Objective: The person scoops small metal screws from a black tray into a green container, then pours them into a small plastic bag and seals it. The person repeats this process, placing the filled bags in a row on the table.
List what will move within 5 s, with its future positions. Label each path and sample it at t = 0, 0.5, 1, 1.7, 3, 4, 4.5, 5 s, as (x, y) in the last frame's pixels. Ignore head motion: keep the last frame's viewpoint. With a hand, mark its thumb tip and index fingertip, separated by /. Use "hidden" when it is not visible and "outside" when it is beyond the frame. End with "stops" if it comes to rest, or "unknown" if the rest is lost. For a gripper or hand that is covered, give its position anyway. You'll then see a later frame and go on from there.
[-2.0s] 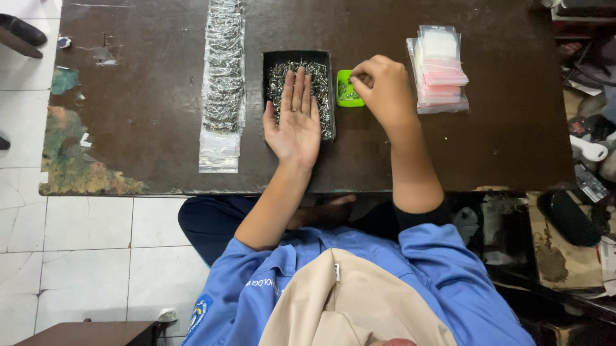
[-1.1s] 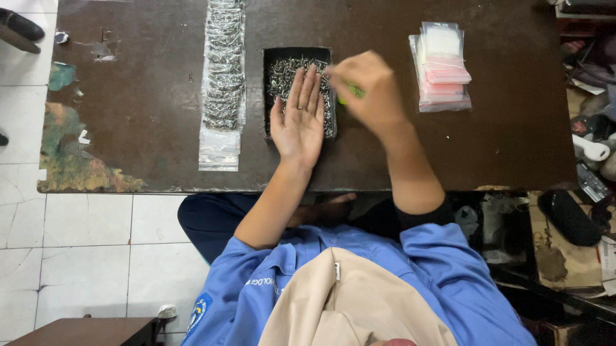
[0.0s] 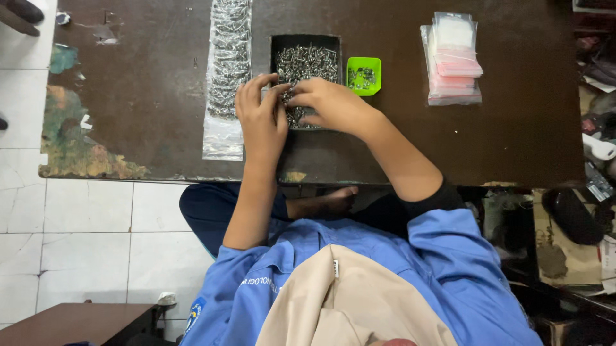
small clear zip bag: hidden hidden hidden hidden (453, 69) (374, 29) (367, 44) (349, 35)
left hand: (281, 99)/(290, 89) (288, 102)/(293, 94) (295, 106)/(301, 99) (297, 105)/(304, 100) (309, 115)/(316, 110) (369, 72)/(369, 52) (353, 64)/(355, 59) (353, 70)/(348, 64)
right hand: (304, 123)/(295, 107) (313, 95)/(309, 92) (372, 66)/(364, 50) (366, 66)/(364, 59) (450, 63)/(452, 62) (367, 54)/(375, 58) (362, 57)/(369, 58) (358, 62)/(358, 57)

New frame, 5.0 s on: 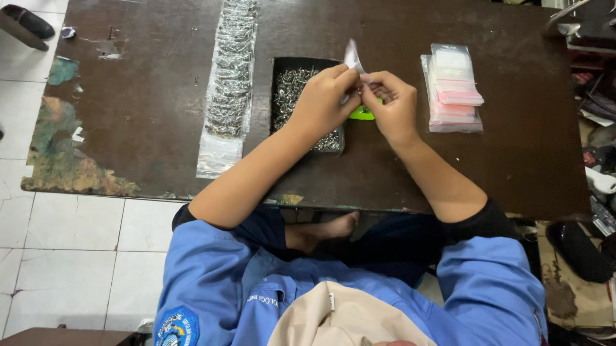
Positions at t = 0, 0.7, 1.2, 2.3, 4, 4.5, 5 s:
small green plastic container: (364, 109) (364, 109) (364, 109) (364, 109) (366, 101) (377, 74) (394, 32)
small clear zip bag: (353, 60) (374, 69) (343, 58) (342, 69) (339, 64) (351, 79) (355, 81)
batch of small metal screws: hidden hidden hidden hidden (365, 102) (377, 76) (396, 36)
left hand: (356, 94)/(351, 87) (358, 95)/(358, 84) (358, 96)/(353, 93) (360, 94)/(346, 100) (366, 80)/(336, 38) (375, 97)/(356, 65) (372, 98)/(367, 72)
right hand: (361, 86)/(361, 81) (368, 89)/(368, 81) (361, 87)/(359, 86) (373, 85)/(358, 79) (364, 121)/(361, 73) unknown

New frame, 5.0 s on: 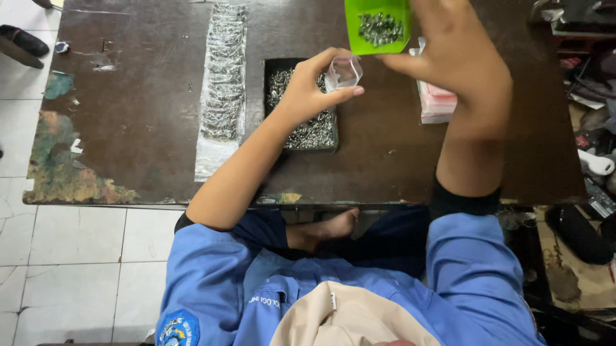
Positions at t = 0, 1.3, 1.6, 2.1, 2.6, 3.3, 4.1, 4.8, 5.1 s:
small green plastic container: (378, 25) (354, 42) (347, 43) (383, 25) (370, 70) (372, 78) stops
small clear zip bag: (344, 75) (343, 76) (342, 76) (340, 75) (330, 65) (357, 48) (350, 53) (350, 63) (354, 59)
batch of small metal screws: (380, 29) (358, 55) (355, 58) hidden hidden (357, 62) (350, 72) (351, 73) (352, 77)
left hand: (362, 91)/(355, 66) (360, 92)/(356, 67) (359, 90)/(352, 73) (358, 87)/(355, 65) (343, 63)/(344, 57) (354, 76)/(352, 58) (353, 84)/(354, 72) (347, 74)/(347, 62) (346, 77)/(337, 88)
right hand: (385, 57)/outside (372, 67)/(340, 8) (364, 68)/(335, 18) (388, 59)/outside (359, 74)/(361, 33) (354, 74)/(363, 64) (362, 70)/(363, 68) (355, 78)/(360, 64) (352, 77)/(353, 65)

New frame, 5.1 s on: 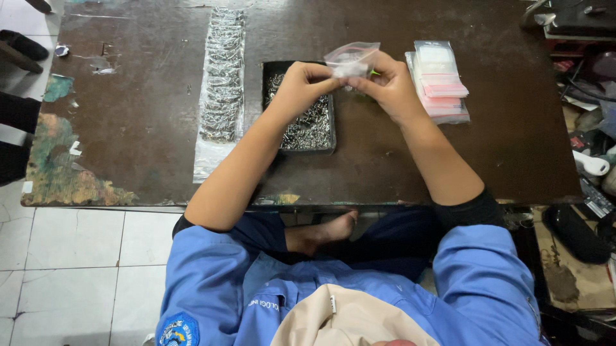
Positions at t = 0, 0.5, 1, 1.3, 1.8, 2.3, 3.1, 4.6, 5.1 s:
small clear zip bag: (351, 62) (360, 66) (358, 73) (357, 85) (346, 65) (352, 45) (356, 51) (355, 57) (349, 61)
batch of small metal screws: (350, 80) (352, 87) (353, 94) (352, 102) (353, 89) (354, 76) (351, 75) stops
left hand: (344, 80)/(334, 91) (341, 67)/(343, 67) (349, 80)/(348, 64) (359, 108)/(349, 112) (348, 79)/(346, 89) (345, 75)/(348, 69) (350, 83)/(344, 80) (338, 75)/(347, 67) (333, 71)/(343, 66)
right hand: (350, 80)/(351, 68) (359, 69)/(358, 62) (364, 64)/(364, 62) (364, 77)/(362, 76) (354, 73)/(353, 65) (361, 70)/(367, 73) (361, 75)/(358, 73) (364, 73)/(359, 70) (359, 83)/(354, 64)

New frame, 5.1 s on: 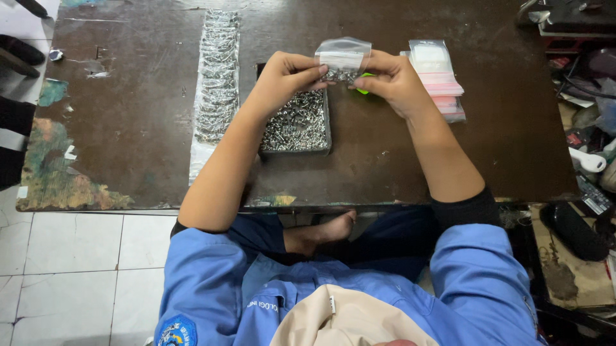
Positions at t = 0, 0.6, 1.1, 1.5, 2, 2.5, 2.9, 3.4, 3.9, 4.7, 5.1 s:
small clear zip bag: (343, 62) (345, 62) (348, 58) (343, 57) (345, 55) (343, 52) (346, 52) (345, 59) (347, 67) (343, 72) (342, 74)
left hand: (327, 71)/(336, 66) (329, 74)/(339, 66) (327, 69)/(338, 64) (340, 82)/(338, 66) (335, 73)/(338, 71) (334, 72)/(338, 68) (342, 86)/(339, 62) (339, 78)/(335, 67) (344, 84)/(335, 72) (343, 84)/(342, 67) (341, 80)/(339, 70)
right hand: (353, 83)/(347, 64) (351, 80)/(354, 70) (357, 70)/(357, 77) (357, 67)/(357, 75) (349, 81)/(349, 60) (351, 79)/(354, 72) (357, 72)/(355, 66) (353, 79)/(355, 61) (358, 71)/(357, 65) (353, 78)/(351, 66) (349, 82)/(351, 70)

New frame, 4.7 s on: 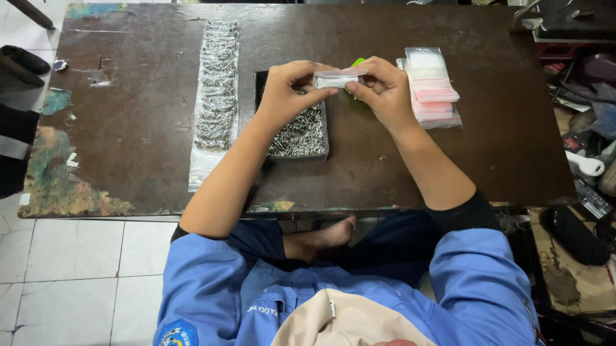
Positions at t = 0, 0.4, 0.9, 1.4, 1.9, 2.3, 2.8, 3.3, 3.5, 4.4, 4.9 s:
small clear zip bag: (338, 79) (336, 81) (335, 81) (336, 82) (335, 88) (337, 91) (339, 94) (338, 90) (339, 90) (334, 75) (333, 73)
left hand: (337, 90)/(336, 74) (335, 86)/(333, 77) (336, 87)/(337, 74) (338, 91)/(340, 70) (340, 97)/(339, 51) (342, 102)/(343, 55) (344, 107)/(347, 59) (342, 103)/(343, 54) (342, 101)/(343, 56) (335, 84)/(327, 73) (331, 80)/(326, 69)
right hand: (347, 84)/(346, 73) (344, 88)/(345, 77) (345, 82)/(345, 77) (348, 76)/(350, 78) (341, 83)/(346, 82) (341, 86)/(345, 85) (337, 90)/(340, 89) (338, 88)/(343, 86) (339, 87)/(345, 85) (350, 71)/(353, 72) (356, 68)/(357, 69)

